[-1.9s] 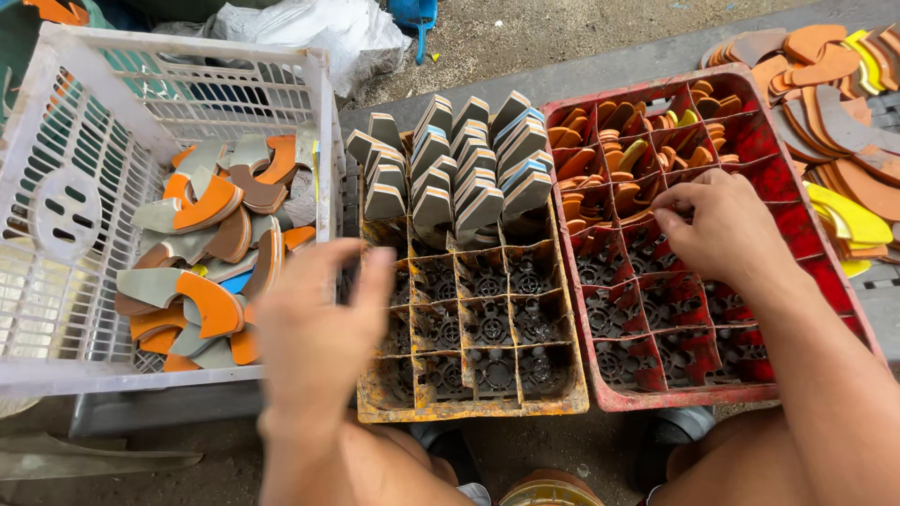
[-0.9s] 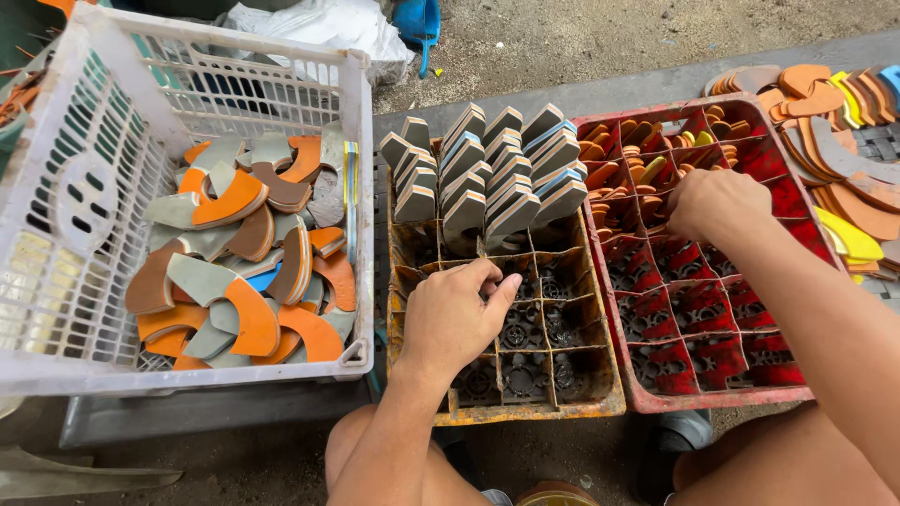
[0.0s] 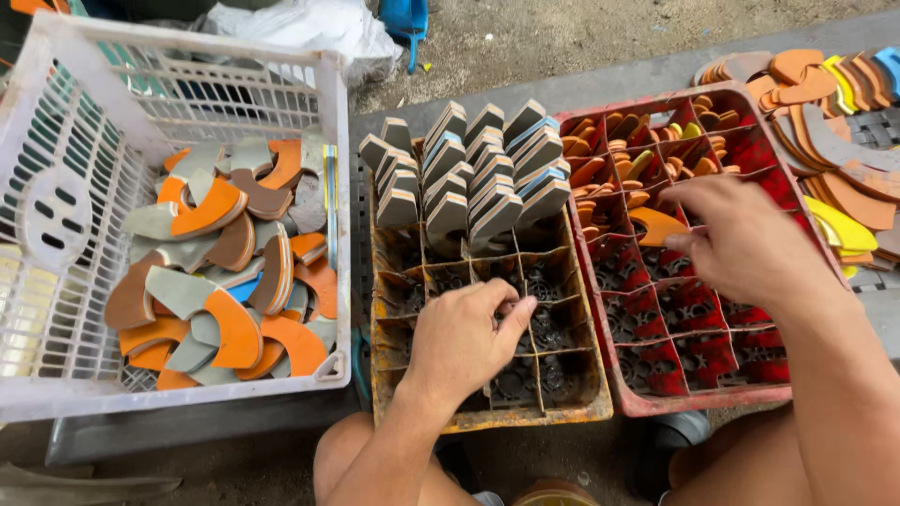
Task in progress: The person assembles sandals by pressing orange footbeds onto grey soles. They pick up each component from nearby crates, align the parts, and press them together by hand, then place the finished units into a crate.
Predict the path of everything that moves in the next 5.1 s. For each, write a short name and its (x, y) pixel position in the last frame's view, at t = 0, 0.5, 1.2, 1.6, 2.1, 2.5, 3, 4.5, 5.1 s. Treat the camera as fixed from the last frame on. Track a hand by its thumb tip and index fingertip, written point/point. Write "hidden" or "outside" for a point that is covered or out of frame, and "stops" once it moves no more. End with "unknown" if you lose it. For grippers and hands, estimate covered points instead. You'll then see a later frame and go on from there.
orange curved footbed piece: (658, 228) (652, 256) (538, 293) (542, 299) (562, 314) (566, 322) (521, 328) (507, 313) (514, 317)
orange curved footbed piece: (658, 231) (653, 262) (535, 297) (538, 303) (567, 315) (575, 323) (627, 257) (635, 216) (633, 201)
left hand: (532, 303)/(512, 311) (564, 317)/(564, 299) (533, 294)/(542, 272) (534, 300)/(538, 264) (569, 319)/(579, 279) (568, 319)/(574, 280) (503, 283)/(521, 296) (496, 274)/(532, 271) (503, 278)/(543, 283)
right hand: (675, 235)/(670, 191) (705, 253)/(694, 234) (590, 332)/(581, 314) (594, 343)/(582, 318) (564, 345)/(574, 302) (567, 357)/(580, 332) (625, 284)/(635, 274) (629, 235)/(621, 201) (642, 183)/(648, 166)

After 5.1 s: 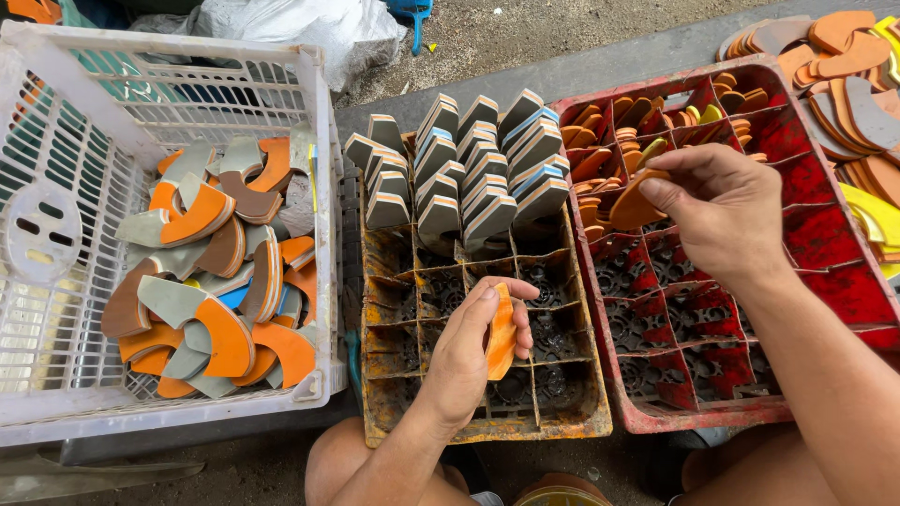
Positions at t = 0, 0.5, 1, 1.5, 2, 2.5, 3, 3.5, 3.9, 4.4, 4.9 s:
orange curved footbed piece: (501, 333) (500, 333) (496, 331) (505, 331) (532, 329) (552, 321) (547, 305) (554, 310) (555, 311) (560, 311) (555, 301)
orange curved footbed piece: (637, 201) (607, 212) (650, 186) (638, 181) (661, 242) (598, 298) (720, 200) (615, 200) hidden hidden hidden
left hand: (489, 293)/(533, 296) (489, 291)/(533, 297) (472, 296)/(531, 280) (482, 296)/(540, 278) (524, 298)/(537, 284) (526, 310)/(543, 290) (535, 320)/(535, 303) (543, 324)/(542, 310) (544, 324)/(545, 312) (548, 324)/(549, 313) (542, 318)/(543, 303)
right hand: (647, 182)/(653, 162) (613, 204)/(610, 190) (675, 160)/(684, 154) (664, 165)/(671, 150) (614, 255)/(616, 249) (556, 318)/(553, 303) (740, 162)/(706, 122) (632, 190)/(626, 166) (612, 217)/(605, 207) (608, 217)/(600, 203) (623, 237)/(599, 229)

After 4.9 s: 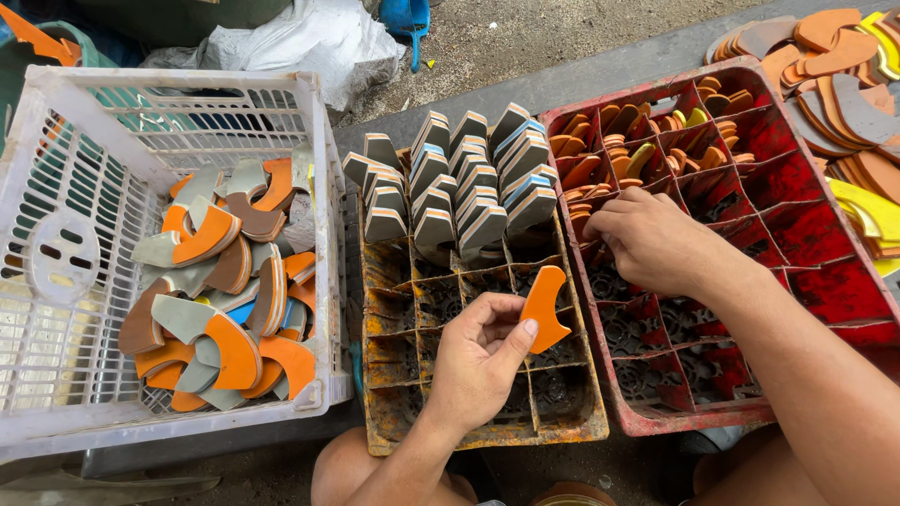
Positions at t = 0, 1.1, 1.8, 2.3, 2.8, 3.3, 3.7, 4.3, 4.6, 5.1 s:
orange curved footbed piece: (544, 308) (533, 301) (623, 266) (594, 300) (597, 298) (585, 303) (580, 305) (574, 307) (574, 308) (577, 325)
grey layered sole with striped edge: (482, 232) (482, 232) (482, 232) (477, 235) (500, 306) (561, 270) (562, 275) (558, 276) (558, 276) (571, 274)
left hand: (532, 324)/(534, 309) (523, 320)/(521, 308) (477, 262)/(443, 253) (479, 248)/(452, 245) (484, 276)/(485, 288) (566, 335)/(551, 275) (570, 337)/(556, 278) (568, 337)/(553, 280) (567, 337)/(554, 279) (572, 344)/(554, 275)
right hand: (613, 242)/(590, 235) (581, 276)/(585, 247) (619, 277)/(609, 259) (602, 305)/(581, 283) (602, 309)/(580, 280) (590, 339)/(584, 286) (585, 341)/(579, 282) (584, 343)/(571, 286) (582, 342)/(571, 286) (591, 318)/(592, 290)

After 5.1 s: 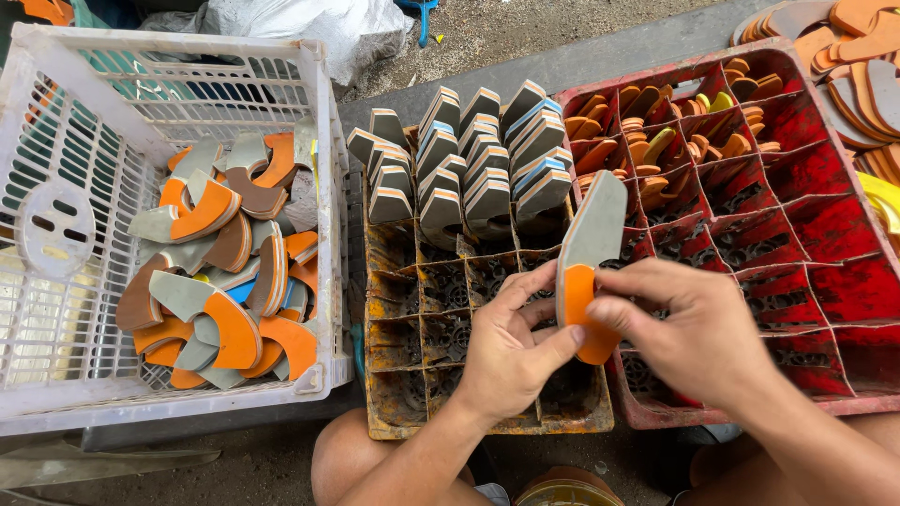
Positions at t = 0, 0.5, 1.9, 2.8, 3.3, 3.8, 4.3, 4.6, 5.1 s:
orange curved footbed piece: (586, 312) (614, 337) (607, 312) (597, 307) (598, 307) (594, 311) stops
grey layered sole with striped edge: (584, 260) (649, 283) (647, 293) (621, 277) (627, 276) (629, 277) (629, 277) (626, 280) (618, 275)
left hand: (580, 331)/(565, 260) (586, 332)/(579, 293) (614, 358)/(609, 319) (605, 348)/(613, 337) stops
right hand: (602, 305)/(604, 277) (607, 307)/(613, 293) (615, 310)/(645, 273) (607, 293)/(591, 275) (608, 307)/(593, 266) (601, 299)/(592, 267) (599, 309)/(589, 274) (598, 308)/(586, 284) (593, 303)/(582, 281)

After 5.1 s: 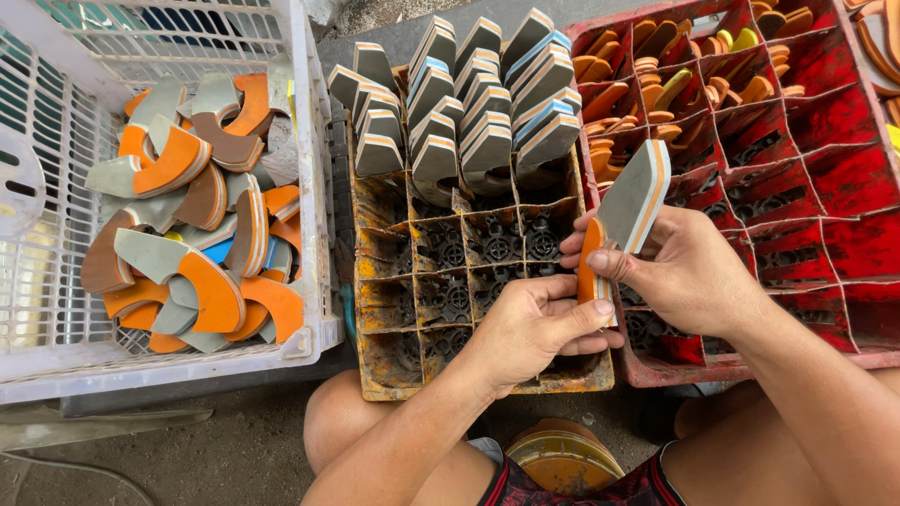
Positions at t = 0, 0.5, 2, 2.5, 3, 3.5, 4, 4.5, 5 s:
orange curved footbed piece: (591, 263) (587, 263) (604, 257) (647, 295) (624, 255) (631, 262) (575, 242) (561, 241) (563, 264)
grey layered sole with striped edge: (622, 226) (620, 233) (689, 236) (675, 239) (608, 201) (618, 209) (581, 216) (556, 211) (603, 187)
left hand: (602, 305)/(613, 297) (600, 307)/(611, 297) (600, 301)/(584, 248) (612, 351)/(600, 307) (620, 316)/(590, 282) (623, 320)/(599, 281) (552, 266)/(544, 250) (558, 279)/(539, 254) (531, 297)/(544, 253)
right hand: (594, 257)/(582, 234) (591, 260)/(580, 241) (644, 265)/(609, 207) (690, 256)/(657, 180) (635, 234)/(626, 231) (640, 233)/(631, 229) (606, 314)/(600, 268) (599, 290)/(586, 271) (656, 263)/(656, 238)

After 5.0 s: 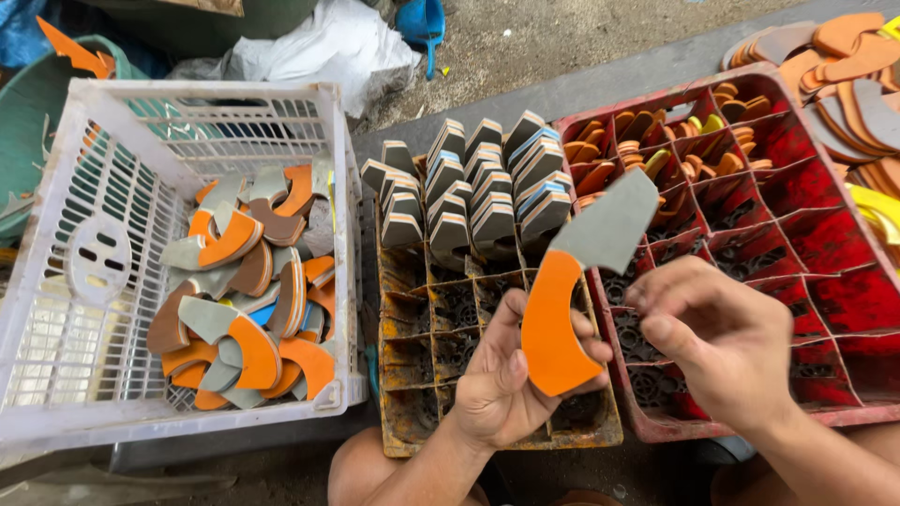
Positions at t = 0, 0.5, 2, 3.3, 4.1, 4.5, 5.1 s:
orange curved footbed piece: (551, 323) (614, 332) (588, 354) (597, 369) (575, 328) (580, 376) (535, 343)
grey layered sole with striped edge: (579, 260) (666, 284) (612, 306) (590, 323) (598, 285) (600, 338) (521, 304)
left hand: (525, 352)/(537, 315) (583, 343)/(610, 335) (561, 327)/(613, 349) (565, 319)/(596, 366) (585, 345)/(581, 324) (588, 366)/(594, 331) (544, 318)/(544, 291)
right hand: (630, 322)/(631, 301) (637, 312)/(611, 271) (603, 323)/(588, 306) (598, 305)/(628, 344) (606, 298)/(602, 287) (618, 334)/(590, 318) (694, 205)/(694, 191)

